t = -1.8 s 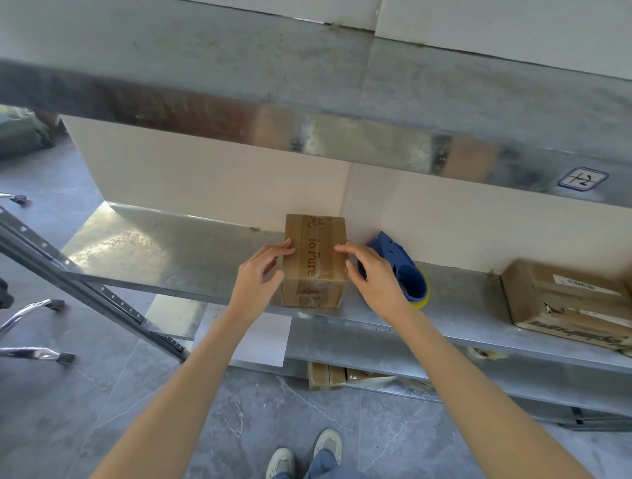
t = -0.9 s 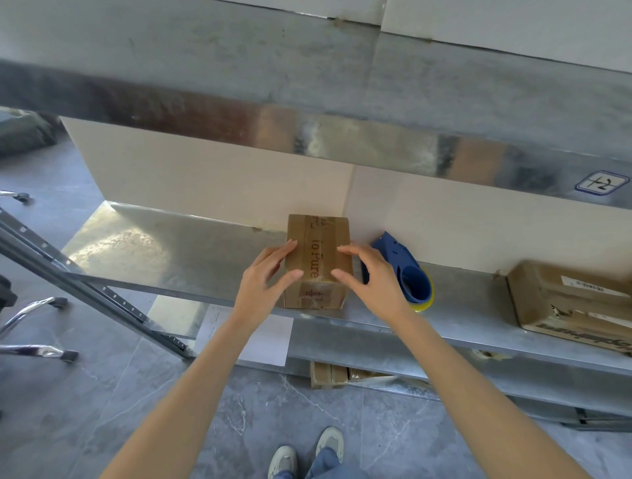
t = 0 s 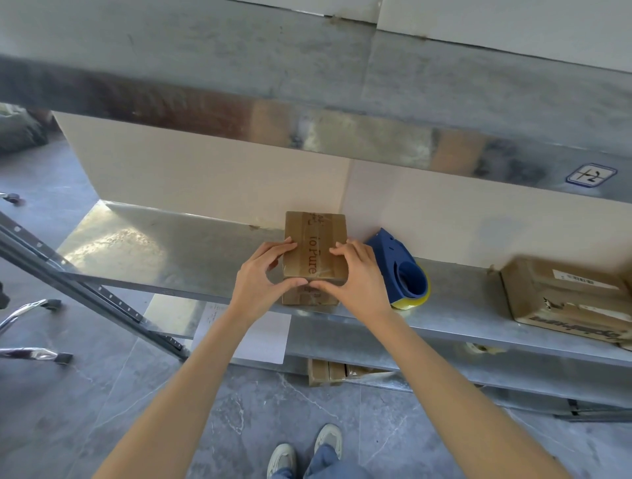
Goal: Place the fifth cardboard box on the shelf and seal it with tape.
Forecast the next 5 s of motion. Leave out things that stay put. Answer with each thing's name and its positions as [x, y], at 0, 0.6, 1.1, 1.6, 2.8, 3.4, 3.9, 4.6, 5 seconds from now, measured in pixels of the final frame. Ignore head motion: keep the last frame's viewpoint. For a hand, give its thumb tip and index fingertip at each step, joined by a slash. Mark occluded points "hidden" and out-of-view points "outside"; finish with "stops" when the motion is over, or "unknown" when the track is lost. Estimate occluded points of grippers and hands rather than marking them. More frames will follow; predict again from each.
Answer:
blue tape dispenser with yellowish roll: [399, 269] [399, 269] [399, 269] [399, 269] [399, 269] [392, 270] [391, 269] [394, 261] [381, 246]
left hand: [308, 278]/[297, 244] [296, 282]/[295, 244] [299, 286]/[295, 245] [269, 266]/[266, 244] [295, 262]/[276, 230] [298, 261]/[281, 234] [298, 262]/[281, 234] [297, 263]/[280, 235] [299, 261]/[295, 240]
right hand: [311, 283]/[334, 252] [330, 292]/[332, 250] [338, 295]/[331, 249] [307, 296]/[312, 266] [316, 295]/[324, 262] [377, 278]/[390, 247] [384, 284]/[386, 240] [380, 268]/[393, 224] [373, 241]/[372, 201]

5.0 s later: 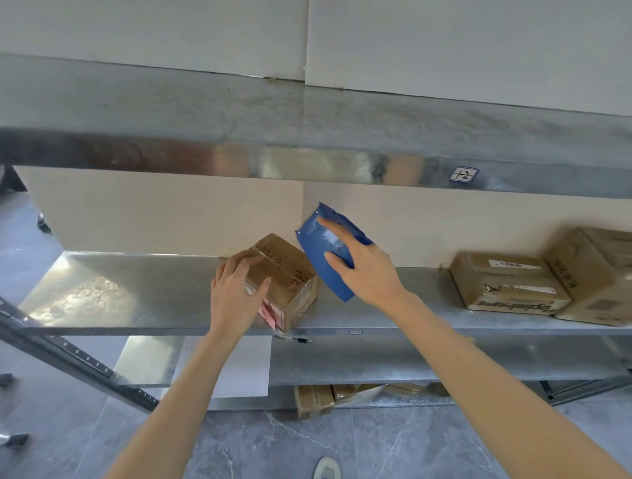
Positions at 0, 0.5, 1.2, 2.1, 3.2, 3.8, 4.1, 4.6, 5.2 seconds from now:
blue tape dispenser with yellowish roll: [334, 251] [308, 304] [295, 328] [375, 302] [374, 290] [374, 291] [374, 290] [372, 285] [342, 307]
left hand: [268, 279]/[263, 261] [263, 278]/[276, 261] [257, 298]/[270, 282] [265, 314]/[267, 299] [274, 309]/[273, 284] [270, 294]/[272, 287] [279, 305]/[268, 282] [301, 305]/[270, 282] [271, 320]/[261, 276]
right hand: [329, 250]/[323, 216] [303, 310]/[284, 277] [297, 333]/[279, 297] [367, 311]/[342, 287] [365, 303]/[343, 280] [364, 302]/[343, 279] [364, 302]/[343, 278] [362, 298]/[340, 273] [334, 317]/[308, 295]

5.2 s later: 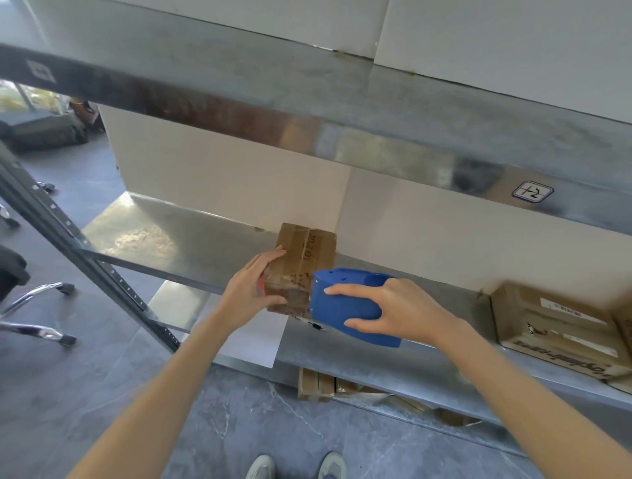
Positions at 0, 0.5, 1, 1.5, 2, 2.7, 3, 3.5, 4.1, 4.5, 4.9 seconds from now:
blue tape dispenser with yellowish roll: [355, 305] [371, 309] [390, 308] [413, 310] [399, 308] [414, 326] [403, 315] [382, 295] [369, 277] stops
right hand: [347, 313]/[326, 284] [367, 318]/[346, 290] [385, 320]/[367, 291] [406, 321]/[387, 294] [387, 310]/[370, 282] [406, 336]/[388, 305] [394, 319]/[378, 290] [361, 319]/[352, 286] [357, 279]/[361, 250] [352, 289]/[358, 252] [354, 288]/[363, 247]

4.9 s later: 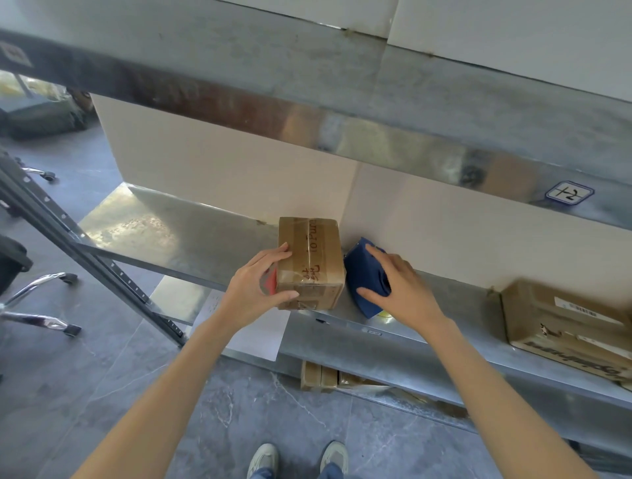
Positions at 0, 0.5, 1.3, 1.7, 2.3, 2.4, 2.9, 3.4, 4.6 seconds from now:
small brown cardboard box: [310, 263] [309, 263] [310, 264] [310, 264] [311, 262] [310, 262] [310, 263] [310, 263] [293, 262]
left hand: [298, 291]/[292, 251] [295, 285]/[292, 252] [277, 274]/[292, 254] [274, 271]/[287, 255] [279, 269]/[282, 249] [279, 269]/[282, 251] [302, 270]/[284, 247] [309, 281]/[284, 246] [278, 259]/[267, 223]
right hand: [360, 287]/[370, 243] [326, 286]/[329, 249] [341, 271]/[330, 252] [346, 278]/[331, 251] [343, 263]/[337, 247] [342, 263]/[337, 248] [324, 269]/[331, 247] [312, 283]/[328, 250] [311, 258]/[307, 229]

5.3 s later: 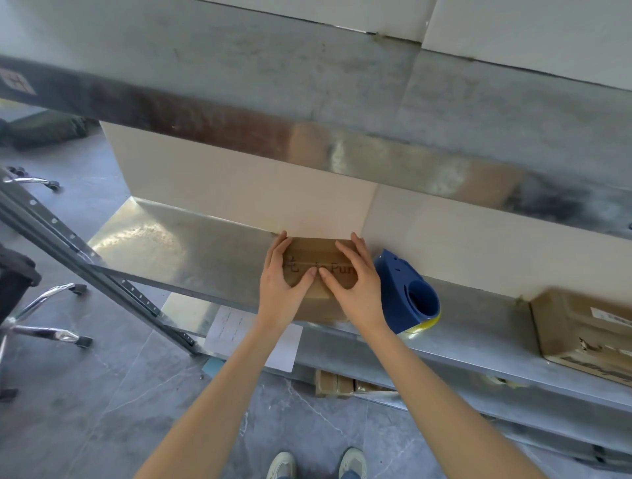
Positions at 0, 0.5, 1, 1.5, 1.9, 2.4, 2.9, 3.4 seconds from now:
small brown cardboard box: [320, 278] [321, 276] [320, 276] [316, 283] [396, 251] [548, 306] [537, 315] [536, 313]
left hand: [312, 267]/[294, 237] [312, 270]/[297, 243] [308, 272]/[293, 243] [294, 288]/[282, 257] [363, 264]/[348, 219] [483, 298]/[467, 251] [468, 319]/[443, 277] [463, 318]/[447, 276]
right hand: [323, 268]/[336, 243] [326, 270]/[338, 247] [327, 268]/[346, 241] [320, 306]/[341, 262] [397, 291]/[429, 252] [550, 332]/[586, 299] [545, 337]/[563, 306] [548, 336]/[564, 314]

